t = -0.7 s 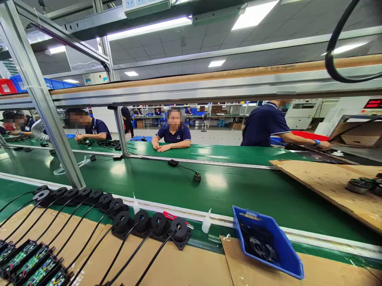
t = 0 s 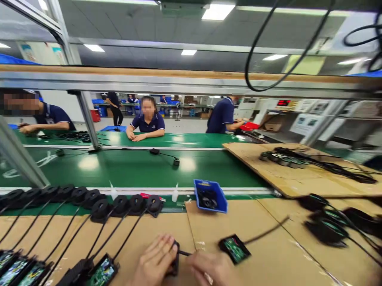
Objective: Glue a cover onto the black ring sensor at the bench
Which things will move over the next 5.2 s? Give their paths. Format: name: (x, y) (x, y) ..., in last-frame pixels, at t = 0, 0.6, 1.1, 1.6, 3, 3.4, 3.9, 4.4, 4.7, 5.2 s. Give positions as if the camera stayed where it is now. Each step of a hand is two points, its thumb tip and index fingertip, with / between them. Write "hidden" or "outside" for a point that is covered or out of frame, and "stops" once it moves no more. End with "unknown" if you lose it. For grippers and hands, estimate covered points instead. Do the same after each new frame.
black ring sensor with cable and circuit box: (173, 259) (169, 227) (163, 230) (161, 231) (166, 219) stops
black ring sensor with cable and circuit box: (327, 232) (327, 232) (327, 232) (327, 232) (294, 226) (189, 259) (165, 273) (159, 279) (165, 265) (168, 269)
small white glue bottle: (175, 194) (175, 194) (175, 194) (175, 194) (175, 194) (175, 194) (175, 194) (177, 196) (187, 207) (211, 263)
left hand: (167, 257)/(179, 246) (164, 228)/(173, 222) outside outside outside/(191, 255) (203, 257)/(188, 243) (173, 257)/(171, 263) (168, 261)/(162, 272) outside/(169, 251) (168, 284)/(172, 251)
right hand: (193, 265)/(186, 263) outside/(229, 264) outside (163, 230)/(170, 211) (294, 229)/(297, 221) outside/(222, 255) (234, 265)/(230, 246) (171, 192)/(173, 190) (185, 207)/(184, 205) (211, 266)/(210, 256)

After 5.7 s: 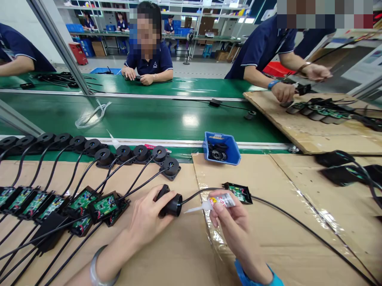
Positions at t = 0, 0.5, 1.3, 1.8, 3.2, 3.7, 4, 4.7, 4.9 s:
small white glue bottle: (216, 203) (203, 209) (199, 210) (197, 211) (214, 199) (210, 204) (205, 210) (200, 210) (200, 210)
right hand: (214, 201)/(209, 197) (196, 210)/(195, 204) (192, 211)/(190, 205) (191, 213)/(188, 206) (218, 197)/(215, 191) (208, 205)/(210, 195) (200, 214)/(201, 203) (196, 214)/(196, 203) (195, 214)/(194, 204)

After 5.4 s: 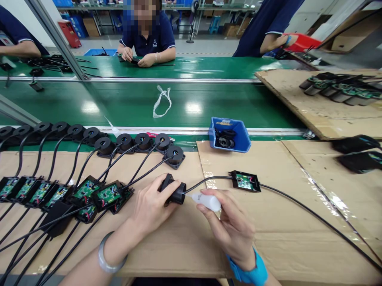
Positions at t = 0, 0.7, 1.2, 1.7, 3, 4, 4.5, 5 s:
black ring sensor with cable and circuit box: (174, 191) (174, 190) (172, 189) (171, 189) (173, 189) (173, 190) (174, 189) (182, 200)
small white glue bottle: (208, 201) (209, 201) (233, 183) (257, 172) (207, 194) (205, 202) (206, 202) (221, 208)
left hand: (170, 195)/(179, 182) (169, 196)/(178, 183) (170, 193)/(176, 180) (169, 192)/(175, 178) (171, 196)/(177, 180) (172, 195)/(177, 181) (171, 196)/(178, 181) (193, 213)/(179, 192)
right hand: (201, 203)/(201, 194) (202, 203)/(204, 193) (242, 182)/(233, 173) (259, 176)/(259, 161) (203, 199)/(205, 189) (199, 204)/(197, 198) (201, 204)/(200, 198) (211, 210)/(217, 200)

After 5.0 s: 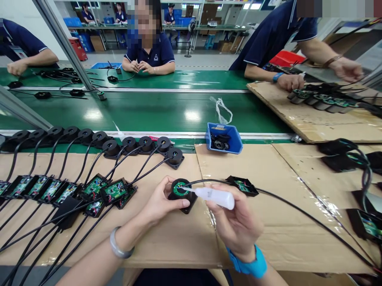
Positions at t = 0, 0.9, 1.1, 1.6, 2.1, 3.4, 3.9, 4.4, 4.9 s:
black ring sensor with cable and circuit box: (182, 194) (184, 198) (184, 197) (183, 197) (176, 187) stops
small white glue bottle: (215, 196) (201, 198) (201, 196) (205, 194) (218, 151) (186, 136) stops
round black sensor cover: hidden hidden hidden hidden hidden hidden (202, 156) (174, 184) (176, 183)
left hand: (192, 204)/(179, 188) (193, 211)/(181, 193) (194, 212)/(181, 194) (194, 210)/(180, 193) (183, 199)/(179, 180) (180, 195)/(175, 172) (178, 187)/(180, 162) (181, 192)/(180, 176) (182, 191)/(181, 185)
right hand: (207, 199)/(211, 188) (195, 198)/(195, 191) (195, 197)/(195, 190) (198, 197)/(200, 187) (215, 155)/(218, 147) (213, 146)/(213, 140) (206, 150)/(200, 145) (184, 195)/(185, 172) (188, 188)/(190, 181)

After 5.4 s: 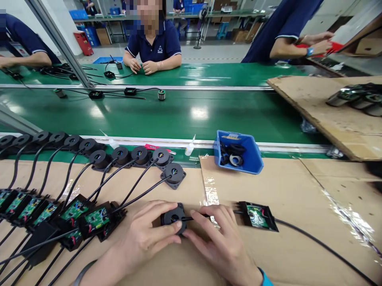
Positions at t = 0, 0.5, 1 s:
right hand: (190, 224)/(191, 214) (194, 226)/(193, 215) (186, 241)/(178, 233)

